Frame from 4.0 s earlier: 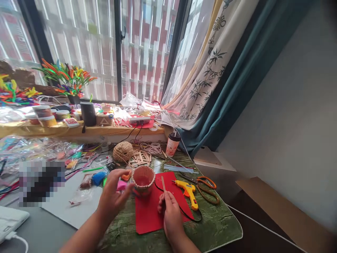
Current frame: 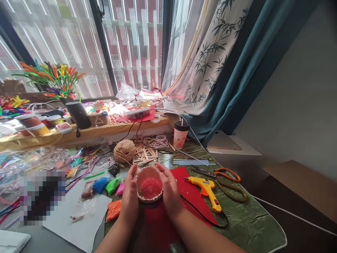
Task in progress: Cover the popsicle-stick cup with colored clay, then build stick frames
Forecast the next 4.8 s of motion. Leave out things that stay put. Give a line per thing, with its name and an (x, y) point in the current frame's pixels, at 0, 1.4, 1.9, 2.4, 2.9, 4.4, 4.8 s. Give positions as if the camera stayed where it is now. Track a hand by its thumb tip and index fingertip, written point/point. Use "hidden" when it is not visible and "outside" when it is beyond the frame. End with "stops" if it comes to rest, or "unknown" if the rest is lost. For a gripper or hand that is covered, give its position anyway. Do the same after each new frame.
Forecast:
clay-covered popsicle-stick cup: (150, 185) (151, 182) (143, 173) (145, 195) (146, 197) (147, 193) (152, 191)
right hand: (160, 173)/(155, 165) (168, 169)/(160, 161) (161, 164)/(149, 164) (149, 189)/(139, 186) (149, 193)/(143, 185) (152, 172)/(149, 173) (159, 170)/(156, 171)

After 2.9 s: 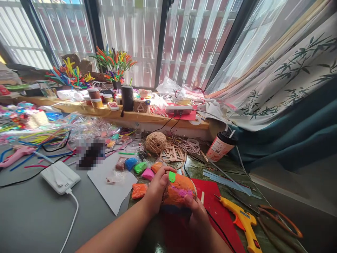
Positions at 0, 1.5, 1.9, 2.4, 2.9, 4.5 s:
clay-covered popsicle-stick cup: (178, 193) (177, 190) (180, 190) (174, 176) (171, 173) (179, 178)
left hand: (168, 172)/(175, 172) (181, 197)/(183, 171) (161, 177)/(171, 159) (164, 164)/(166, 158) (173, 173)/(162, 155) unknown
right hand: (182, 191)/(172, 179) (187, 171)/(180, 170) (192, 172)/(188, 172) (190, 175)/(187, 162) (177, 184)/(184, 164) (186, 173)/(189, 161)

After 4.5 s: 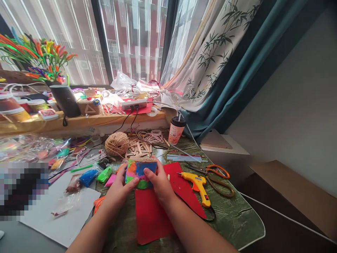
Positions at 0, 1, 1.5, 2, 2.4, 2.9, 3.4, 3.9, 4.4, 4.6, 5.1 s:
clay-covered popsicle-stick cup: (141, 175) (135, 173) (139, 180) (140, 185) (142, 190) (140, 183) (134, 175) (111, 163) (122, 164) (119, 163) (109, 162)
single wooden popsicle stick: (169, 178) (169, 178) (169, 178) (169, 178) (169, 178) (169, 178) (168, 185) (167, 192) (168, 187) (168, 186) (168, 181)
right hand: (143, 169)/(150, 155) (133, 189)/(149, 154) (155, 165)/(148, 159) (156, 161)/(141, 164) (153, 166)/(140, 167) (151, 165)/(144, 162) (161, 159)/(154, 157) (166, 198)/(158, 183) (162, 200)/(149, 193) (169, 196)/(162, 184) (172, 183)/(169, 185)

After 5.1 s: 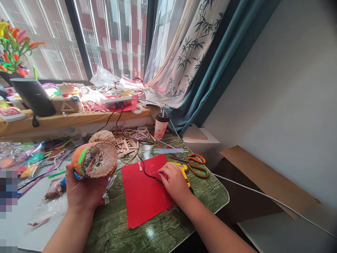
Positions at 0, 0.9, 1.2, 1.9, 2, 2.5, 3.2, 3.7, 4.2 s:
clay-covered popsicle-stick cup: (95, 160) (79, 161) (80, 159) (130, 189) (132, 190) (134, 192) stops
square popsicle-stick frame: hidden (123, 146) (122, 145) (134, 192) stops
left hand: (69, 159)/(92, 150) (49, 166)/(75, 154) (52, 165)/(76, 155) (128, 206)/(128, 163) (130, 209)/(131, 164) (129, 212)/(110, 175) (133, 211)/(128, 186) (132, 213)/(119, 180) (133, 212)/(127, 182)
right hand: (160, 173)/(157, 175) (123, 147)/(125, 144) (128, 148)/(129, 150) (150, 189)/(148, 189) (150, 190)/(147, 189) (148, 206)/(145, 175) (143, 210)/(142, 177) (144, 217)/(141, 176) (137, 215)/(134, 178)

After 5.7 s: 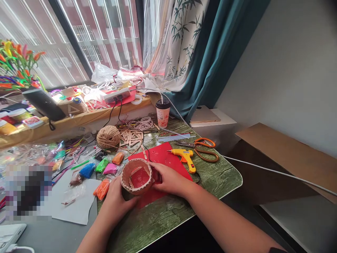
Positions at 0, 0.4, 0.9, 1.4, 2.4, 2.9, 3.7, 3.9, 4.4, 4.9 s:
clay-covered popsicle-stick cup: (137, 177) (137, 177) (139, 178) (136, 169) (139, 185) (137, 186) stops
square popsicle-stick frame: (138, 176) (138, 177) (138, 180) (113, 174) (137, 187) (131, 185) (109, 171) (135, 184) stops
yellow hot glue gun: (184, 157) (184, 157) (184, 157) (184, 157) (184, 157) (183, 156) (191, 150) (186, 152) (177, 155) (168, 157)
left hand: (135, 193)/(130, 174) (136, 191)/(130, 174) (138, 194)/(124, 170) (121, 185)/(107, 163) (137, 202)/(142, 165) (128, 200)/(126, 170) (109, 180)/(110, 158) (132, 195)/(131, 168) (136, 197)/(134, 168) (139, 195)/(135, 168)
right hand: (152, 187)/(143, 162) (147, 197)/(144, 159) (146, 199)/(143, 163) (139, 187)/(135, 171) (157, 216)/(143, 211) (183, 161)/(190, 160) (190, 161)/(184, 150) (185, 162)/(178, 152) (175, 165)/(173, 159) (163, 168)/(165, 163)

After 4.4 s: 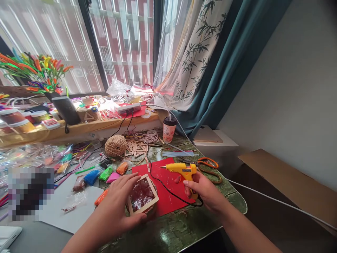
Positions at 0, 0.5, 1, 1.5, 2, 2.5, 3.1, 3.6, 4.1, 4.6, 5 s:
square popsicle-stick frame: (142, 195) (142, 195) (139, 194) (135, 190) (119, 179) (125, 193) (140, 194) (143, 195) (142, 195) (127, 192) (126, 192)
yellow hot glue gun: (183, 171) (175, 172) (172, 173) (168, 174) (168, 174) (171, 179) (179, 173) (181, 175) (175, 179) (180, 177) (177, 181)
left hand: (140, 210)/(141, 179) (143, 208)/(141, 179) (138, 205)/(136, 181) (135, 197)/(129, 178) (120, 185)/(115, 170) (113, 185)/(129, 175) (140, 202)/(136, 176) (143, 206)/(142, 179) (144, 207)/(143, 181) (119, 186)/(132, 172) (112, 180)/(130, 181)
right hand: (181, 181)/(179, 175) (171, 182)/(171, 178) (167, 181)/(167, 176) (165, 183)/(160, 177) (164, 183)/(160, 175) (166, 186)/(158, 189) (173, 176)/(172, 180) (174, 178)/(174, 183) (167, 187)/(167, 180) (170, 182)/(167, 187) (166, 186)/(156, 180)

